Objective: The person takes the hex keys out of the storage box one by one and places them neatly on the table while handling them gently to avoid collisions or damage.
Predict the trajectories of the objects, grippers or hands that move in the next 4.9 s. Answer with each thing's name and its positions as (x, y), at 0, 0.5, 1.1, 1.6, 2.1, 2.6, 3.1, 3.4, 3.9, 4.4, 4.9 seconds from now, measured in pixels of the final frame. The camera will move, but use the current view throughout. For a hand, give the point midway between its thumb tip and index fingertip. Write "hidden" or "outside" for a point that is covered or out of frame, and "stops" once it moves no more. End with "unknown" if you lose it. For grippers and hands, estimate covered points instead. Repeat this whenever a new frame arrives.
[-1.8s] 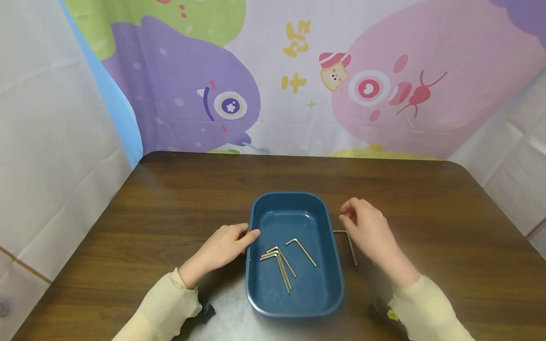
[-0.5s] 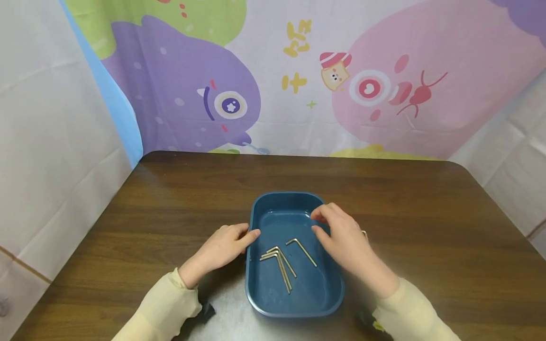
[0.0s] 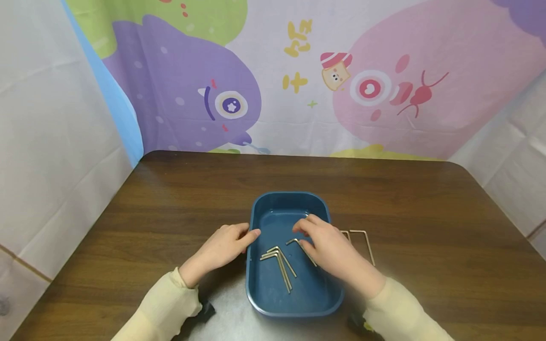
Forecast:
right hand: (293, 234) (292, 240) (297, 240) (299, 240) (301, 242) (302, 244) (301, 243) (300, 242) (299, 240) (299, 240) (297, 235)

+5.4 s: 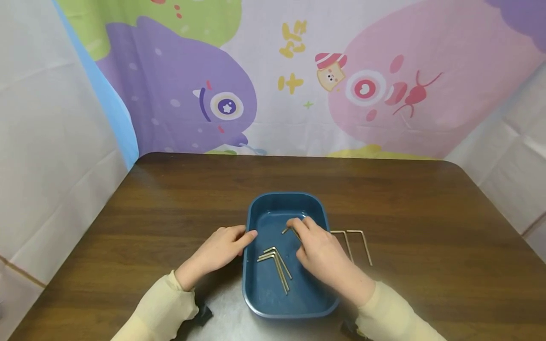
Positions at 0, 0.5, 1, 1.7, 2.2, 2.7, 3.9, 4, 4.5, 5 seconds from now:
brass L-shaped hex key: (293, 229) (300, 227) (312, 219) (323, 212) (330, 207) (344, 204) (364, 207) (365, 209) (371, 221) (374, 228)
right hand: (291, 231) (297, 229) (308, 220) (319, 212) (325, 209) (337, 205) (354, 206) (355, 207) (363, 218) (367, 225)

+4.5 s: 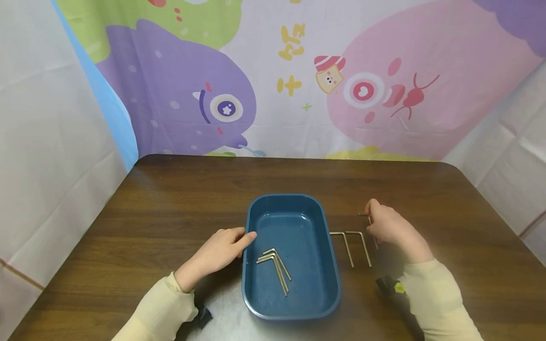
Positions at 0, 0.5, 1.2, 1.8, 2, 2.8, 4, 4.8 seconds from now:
brass L-shaped hex key: (370, 222) (372, 228) (376, 238) stops
right hand: (362, 218) (366, 226) (370, 232) (371, 234) (371, 234) (372, 234) (355, 220) (336, 214)

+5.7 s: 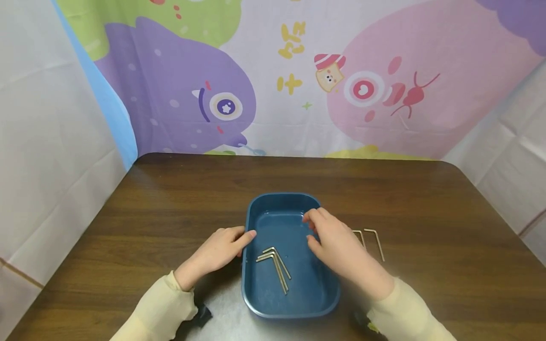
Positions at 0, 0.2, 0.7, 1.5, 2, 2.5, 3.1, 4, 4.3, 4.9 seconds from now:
right hand: (302, 227) (294, 234) (281, 252) (283, 255) (286, 254) (286, 253) (293, 253) stops

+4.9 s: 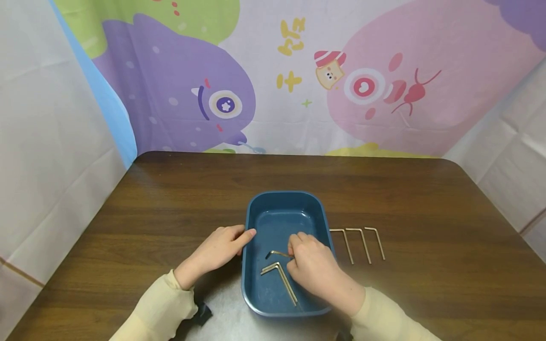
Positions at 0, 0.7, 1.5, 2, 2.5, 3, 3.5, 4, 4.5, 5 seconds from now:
brass L-shaped hex key: (281, 254) (284, 252) (284, 250) (285, 251) (286, 251) (285, 256) (286, 252) (288, 251) (292, 250) (299, 256)

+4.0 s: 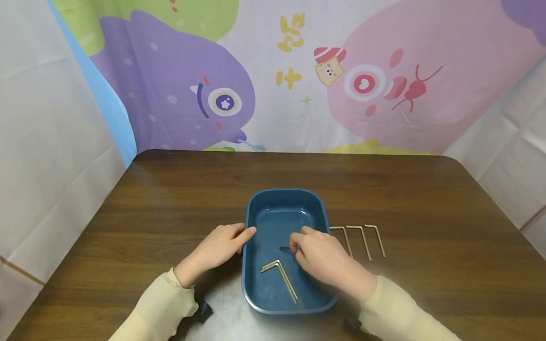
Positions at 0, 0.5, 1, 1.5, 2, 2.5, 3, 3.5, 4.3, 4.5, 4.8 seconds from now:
brass L-shaped hex key: (288, 249) (293, 248) (300, 254) (300, 251) (302, 244) (309, 235) (318, 224) (330, 215) (354, 217) (362, 214) (370, 215)
right hand: (294, 246) (295, 248) (290, 256) (289, 251) (295, 245) (302, 233) (312, 220) (324, 212) (349, 204) (355, 201) (360, 199)

